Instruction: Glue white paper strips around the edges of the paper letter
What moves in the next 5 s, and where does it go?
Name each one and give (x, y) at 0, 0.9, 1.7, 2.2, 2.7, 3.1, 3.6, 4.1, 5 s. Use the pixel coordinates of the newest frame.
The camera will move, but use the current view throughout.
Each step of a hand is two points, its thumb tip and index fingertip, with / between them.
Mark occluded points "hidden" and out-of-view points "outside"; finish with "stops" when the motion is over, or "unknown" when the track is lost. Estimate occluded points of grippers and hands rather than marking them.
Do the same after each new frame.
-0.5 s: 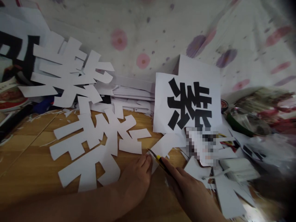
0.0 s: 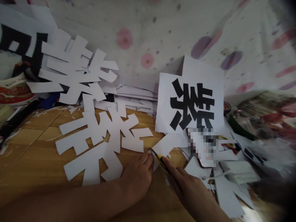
yellow and black utility knife: (165, 164) (171, 172) (181, 184) (193, 157) (196, 165) (202, 182) (202, 182) (177, 164) (138, 190)
long white paper strip: (157, 154) (156, 156) (154, 156) (141, 154) (131, 148) (128, 147) (123, 143) (116, 140) (111, 146)
short white paper offcut: (168, 141) (171, 143) (168, 144) (172, 147) (167, 150) (157, 150) (165, 133) (155, 130) (155, 130)
left hand: (151, 168)/(154, 162) (150, 171)/(154, 162) (150, 168)/(154, 161) (137, 162)/(145, 146) (124, 161)/(144, 145) (128, 156)/(134, 129) (117, 151)/(132, 127) (114, 150)/(125, 123) (117, 171)/(122, 128)
right hand: (173, 175)/(163, 157) (187, 185)/(169, 165) (194, 199)/(182, 178) (191, 166)/(189, 149) (159, 150)/(160, 127) (149, 146)/(140, 130) (159, 129)/(151, 117) (159, 146)/(163, 141) (132, 174)/(121, 155)

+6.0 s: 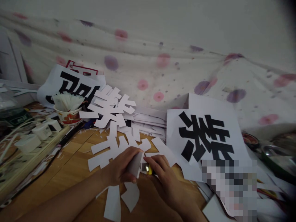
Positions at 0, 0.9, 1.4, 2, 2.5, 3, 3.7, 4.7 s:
yellow and black utility knife: (154, 171) (160, 164) (176, 163) (178, 170) stops
long white paper strip: (135, 165) (139, 172) (134, 156) (137, 165) (137, 187) (138, 177) (134, 178) (132, 181)
left hand: (135, 183)/(145, 153) (140, 197)/(148, 159) (142, 170)/(142, 144) (127, 157)/(133, 152) (125, 163)/(130, 162) (133, 162)/(134, 159) (132, 156)/(132, 157) (132, 157)/(133, 158)
right hand: (152, 174)/(142, 159) (155, 165)/(150, 152) (167, 158)/(166, 150) (154, 169)/(154, 175) outside/(136, 185) (132, 212)/(143, 192) (129, 211)/(141, 196) (126, 214)/(141, 198)

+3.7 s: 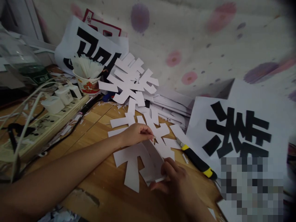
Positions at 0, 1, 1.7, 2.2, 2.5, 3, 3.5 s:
long white paper strip: (155, 159) (153, 161) (153, 163) (161, 150) (159, 145) (158, 137) (156, 129)
left hand: (154, 137)/(154, 139) (154, 139)/(153, 140) (154, 140)/(153, 140) (161, 177)/(163, 132) (161, 176)/(161, 127) (155, 150)/(156, 126) (153, 141)/(152, 119)
right hand: (151, 188)/(160, 175) (149, 190)/(161, 178) (150, 190)/(161, 179) (154, 175)/(161, 162) (157, 166)/(161, 156) (158, 158)/(167, 144) (260, 220)/(263, 210)

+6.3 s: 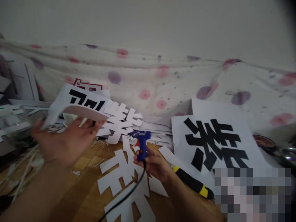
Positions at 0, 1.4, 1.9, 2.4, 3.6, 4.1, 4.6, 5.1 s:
long white paper strip: (76, 111) (144, 188) (151, 206) (147, 192) (140, 177) (139, 175) (140, 177) (140, 185)
blue hot glue gun: (142, 141) hidden (170, 166) (159, 163) (145, 156) stops
left hand: (41, 119)/(78, 111) (137, 175)/(156, 184) (142, 188)/(161, 190) (138, 179)/(153, 184) (132, 166)/(151, 169) (133, 166)/(152, 169) (134, 167)/(152, 169) (131, 174)/(148, 170)

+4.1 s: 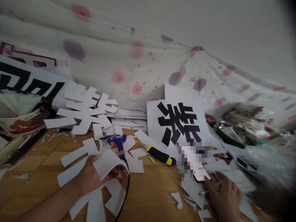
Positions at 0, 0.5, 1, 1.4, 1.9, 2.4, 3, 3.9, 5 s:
long white paper strip: (109, 162) (110, 164) (109, 171) (101, 155) (103, 147) stops
blue hot glue gun: (117, 142) (117, 142) (116, 143) (138, 132) (137, 150) (129, 153) (128, 154) (128, 153) (134, 148)
left hand: (101, 154)/(124, 153) (101, 155)/(124, 153) (99, 163)/(119, 155) (92, 149)/(114, 149) (91, 143)/(105, 145) stops
right hand: (206, 176)/(216, 171) (203, 171)/(211, 167) (117, 143)/(116, 149) (131, 139)/(131, 137) (133, 158)/(131, 162) (124, 158)/(126, 168) (121, 164)/(125, 167) (121, 159)/(126, 165) (129, 154)/(130, 163)

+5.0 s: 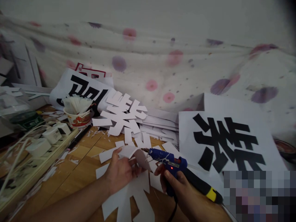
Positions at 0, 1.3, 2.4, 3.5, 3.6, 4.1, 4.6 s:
long white paper strip: (136, 153) (135, 151) (132, 146) (131, 144) (131, 144) (130, 144) (129, 142)
left hand: (125, 147)/(137, 152) (125, 145)/(135, 150) (119, 141)/(131, 145) (116, 139)/(130, 143) (116, 139)/(130, 143) (115, 138)/(129, 141) (115, 137)/(128, 140)
right hand: (164, 169)/(162, 179) (161, 166)/(160, 172) (162, 166)/(162, 175) (161, 166)/(160, 172) (161, 167)/(160, 171) (161, 167)/(161, 173) (161, 167)/(164, 177)

